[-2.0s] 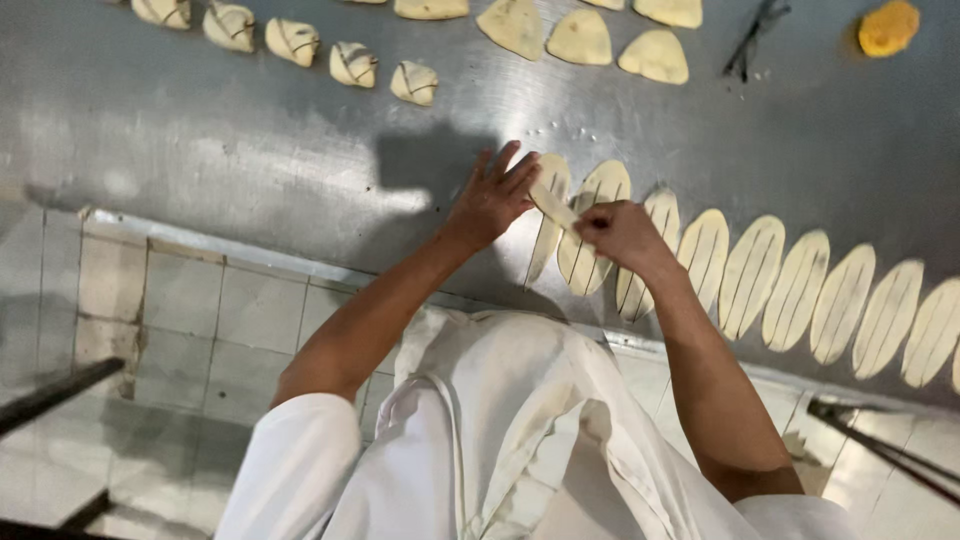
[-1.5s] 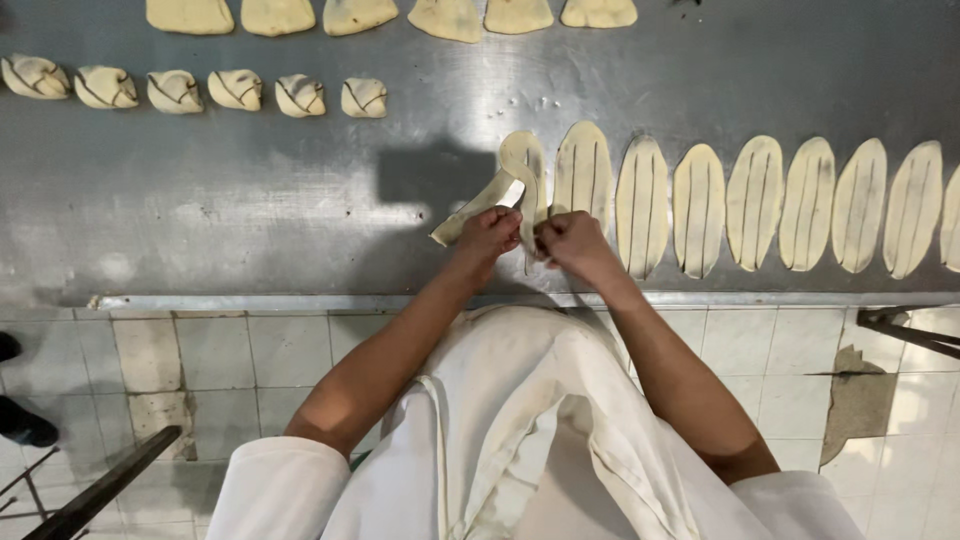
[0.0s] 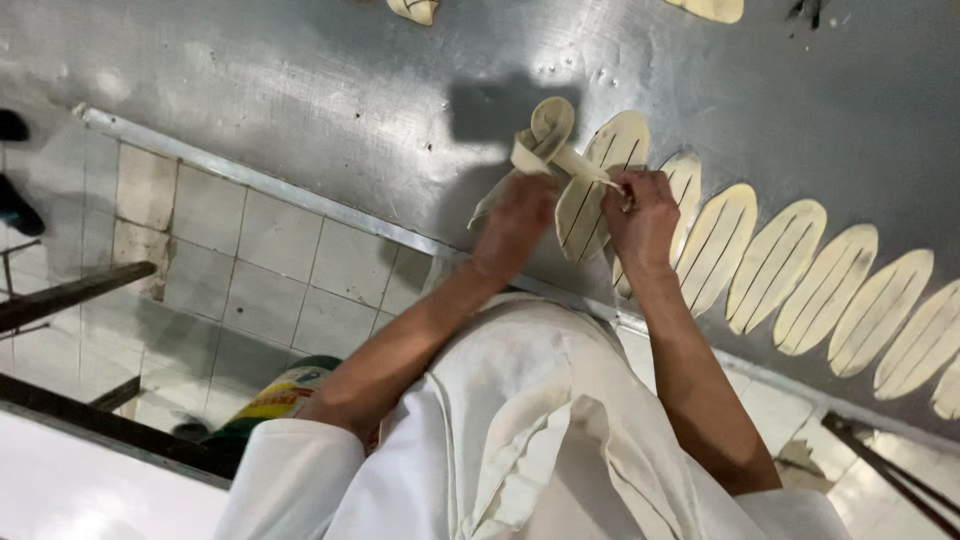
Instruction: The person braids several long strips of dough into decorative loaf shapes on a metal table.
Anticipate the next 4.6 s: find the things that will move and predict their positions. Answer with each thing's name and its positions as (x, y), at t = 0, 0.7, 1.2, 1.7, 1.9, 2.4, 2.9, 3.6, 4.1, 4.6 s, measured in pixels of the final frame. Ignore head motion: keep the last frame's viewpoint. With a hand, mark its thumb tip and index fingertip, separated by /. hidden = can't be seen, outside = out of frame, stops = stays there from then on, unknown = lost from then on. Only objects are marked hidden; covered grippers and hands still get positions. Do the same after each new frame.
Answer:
slit dough piece: (546, 147) (573, 152) (565, 147) (573, 145) (578, 140) (581, 139) (599, 140) (569, 153) (603, 170) (601, 149)
left hand: (551, 204)/(560, 186) (518, 212)/(509, 187) (514, 183)/(509, 171) (565, 216)/(558, 163) (548, 203)/(534, 171) (568, 209)/(582, 180) (572, 185)/(571, 173) (561, 172)/(544, 146) (584, 197)/(582, 171) (588, 174)/(588, 139)
right hand: (615, 193)/(618, 181) (559, 223)/(558, 203) (572, 194)/(574, 171) (614, 187)/(628, 174) (585, 198)/(598, 174) (594, 207)/(605, 200) (575, 219)/(577, 206) (562, 213)/(571, 184) (591, 209)/(613, 161) (597, 183)/(608, 144)

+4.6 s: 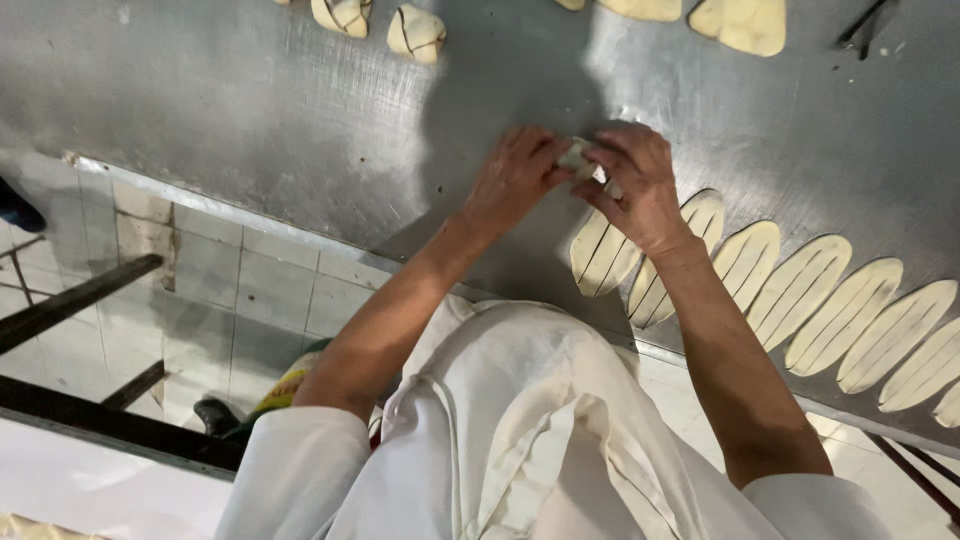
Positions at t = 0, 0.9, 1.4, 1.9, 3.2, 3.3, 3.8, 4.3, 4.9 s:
slit dough piece: (579, 158) (532, 92) (565, 145) (366, 64) stops
slit dough piece: (603, 247) (603, 247) (603, 247) (603, 247) (518, 186) (520, 191) (526, 213) (559, 206) (566, 196)
left hand: (572, 178)/(571, 142) (478, 185)/(441, 131) (421, 228)/(389, 191) (427, 208)/(404, 175) (478, 239)/(475, 236) (468, 214)/(461, 209) (495, 219)/(499, 183) (536, 238)/(545, 240) (556, 249)/(554, 247)
right hand: (581, 187)/(591, 147) (537, 71)/(542, 77) (556, 168)/(578, 98) (469, 112)/(494, 35) (536, 148)/(528, 154) (536, 152)/(528, 163) (536, 251)/(544, 247) (556, 263)/(546, 275) (563, 271)/(574, 277)

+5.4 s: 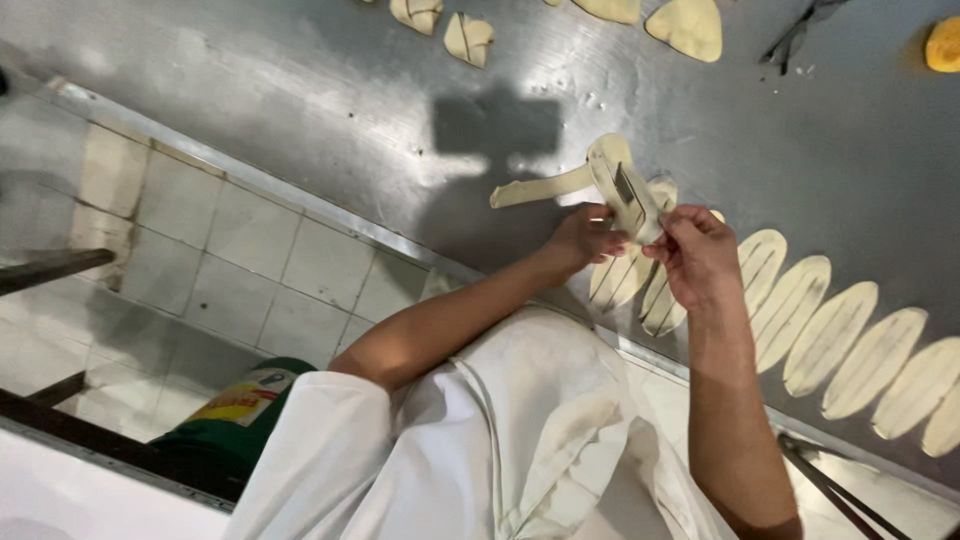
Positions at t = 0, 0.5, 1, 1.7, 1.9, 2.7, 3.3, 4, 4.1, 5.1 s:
slit dough piece: (618, 183) (623, 163) (642, 160) (640, 145) (641, 152) (618, 139) (628, 135) (665, 148) (668, 147) (680, 134)
left hand: (623, 237)/(618, 221) (526, 192)/(515, 183) (565, 191)/(571, 177) (592, 201)/(588, 156) (553, 216)/(542, 198) (603, 218)/(605, 182) (571, 195)/(568, 189) (612, 188)/(603, 177) (609, 186)/(602, 178) (610, 205)/(616, 172)
right hand: (666, 214)/(669, 212) (585, 232)/(584, 230) (654, 214)/(670, 207) (674, 183)/(693, 168) (598, 215)/(607, 196) (626, 204)/(639, 194) (588, 211)/(593, 191) (612, 219)/(615, 207) (608, 224)/(610, 210) (620, 186)/(629, 170)

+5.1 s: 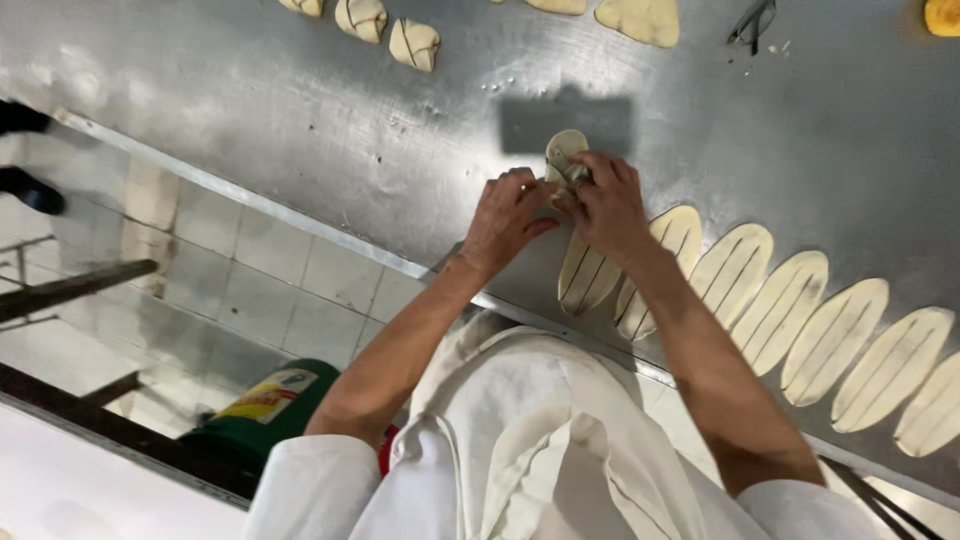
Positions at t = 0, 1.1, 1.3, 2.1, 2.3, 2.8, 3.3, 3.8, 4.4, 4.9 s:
slit dough piece: (566, 162) (577, 164) (571, 158) (562, 175) (567, 179) (531, 124) (392, 65) stops
slit dough piece: (591, 262) (591, 262) (591, 262) (591, 262) (591, 262) (591, 262) (591, 262) (498, 237) (542, 246) (536, 217)
left hand: (549, 223)/(548, 190) (570, 196)/(577, 151) (572, 190)/(578, 138) (444, 254)/(421, 224) (453, 249)/(435, 223) (455, 243)/(442, 223) (511, 271)/(501, 265) (488, 259)/(479, 254) (517, 275)/(503, 256) (490, 202)/(485, 190)
right hand: (561, 201)/(568, 185) (605, 162)/(607, 140) (606, 154)/(597, 141) (579, 197)/(598, 138) (578, 189)/(607, 145) (540, 154)/(560, 95) (603, 240)/(611, 210) (539, 250)/(543, 248) (555, 193)/(554, 202) (557, 146)/(553, 163)

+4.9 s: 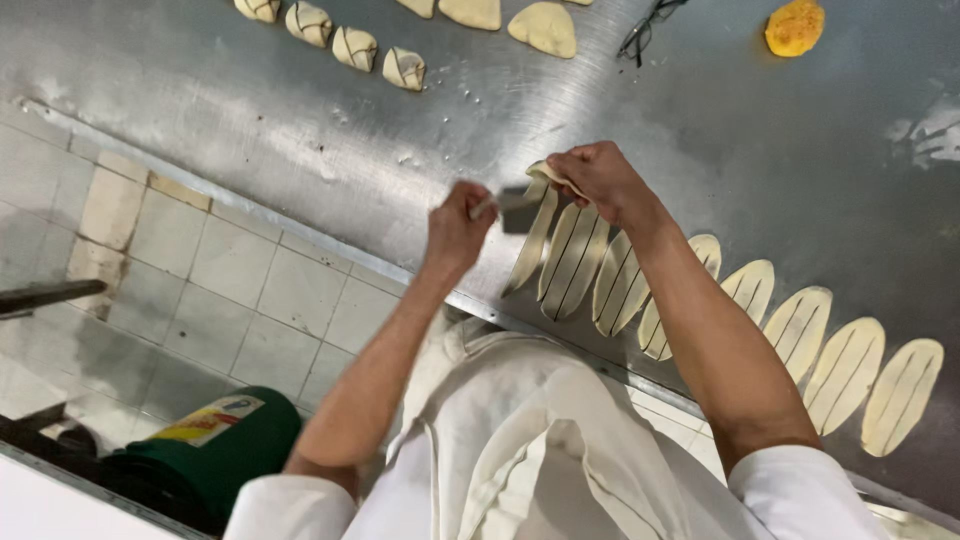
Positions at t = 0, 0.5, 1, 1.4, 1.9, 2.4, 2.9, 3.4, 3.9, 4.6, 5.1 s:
slit dough piece: (537, 218) (508, 234) (554, 246) (540, 231) (527, 208) (531, 219) (511, 208) (512, 210) (497, 194) (535, 196) (544, 193)
left hand: (489, 212)/(484, 201) (526, 222)/(538, 183) (548, 247)/(547, 258) (536, 267)/(533, 254) (476, 257)/(464, 238) (449, 208)/(443, 187) (480, 247)/(473, 238) (438, 199)/(429, 192) (550, 270)/(551, 239) (501, 223)/(493, 189) (544, 238)/(550, 200)
right hand: (552, 160)/(548, 176) (568, 238)/(580, 246) (566, 263)/(563, 258) (577, 268)/(578, 269) (561, 255)/(554, 251) (588, 251)/(593, 238) (538, 238)/(539, 229) (592, 249)/(609, 231) (591, 226)/(594, 218) (562, 246)/(567, 237) (577, 250)/(585, 245)

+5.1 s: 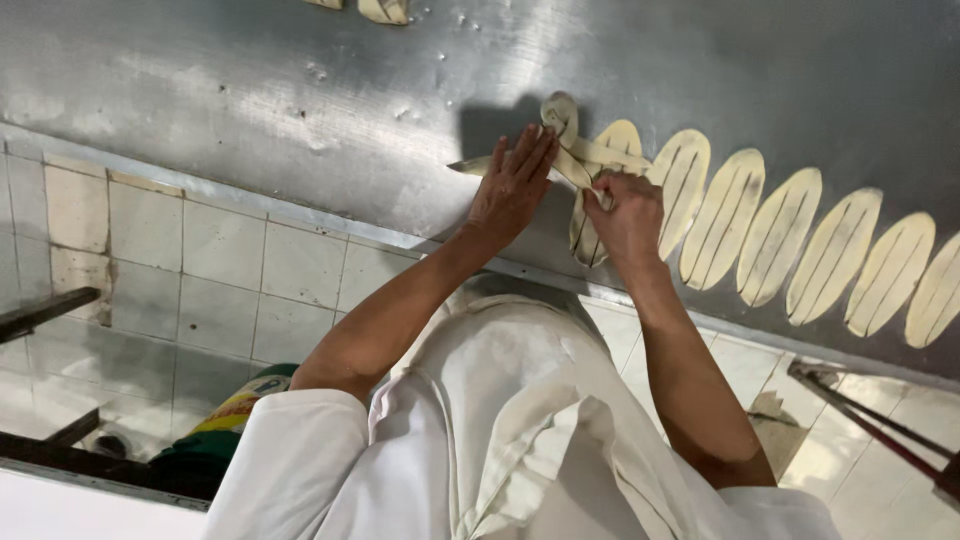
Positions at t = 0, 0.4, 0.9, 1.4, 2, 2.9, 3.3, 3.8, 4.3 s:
slit dough piece: (561, 141) (565, 145) (575, 142) (563, 145) (564, 133) (552, 119) (564, 117) (554, 113) (548, 126)
left hand: (550, 182)/(555, 139) (544, 171)/(541, 149) (499, 173)/(493, 154) (542, 187)/(537, 176) (504, 173)/(493, 147) (519, 170)/(515, 161) (483, 150)/(477, 122) (529, 170)/(530, 146) (542, 196)/(567, 168)
right hand: (587, 194)/(596, 187) (634, 169)/(644, 164) (566, 190)/(575, 176) (604, 186)/(612, 175) (557, 184)/(550, 155) (568, 164)/(562, 141) (553, 164)/(548, 143) (565, 169)/(564, 150) (605, 160)/(611, 150)

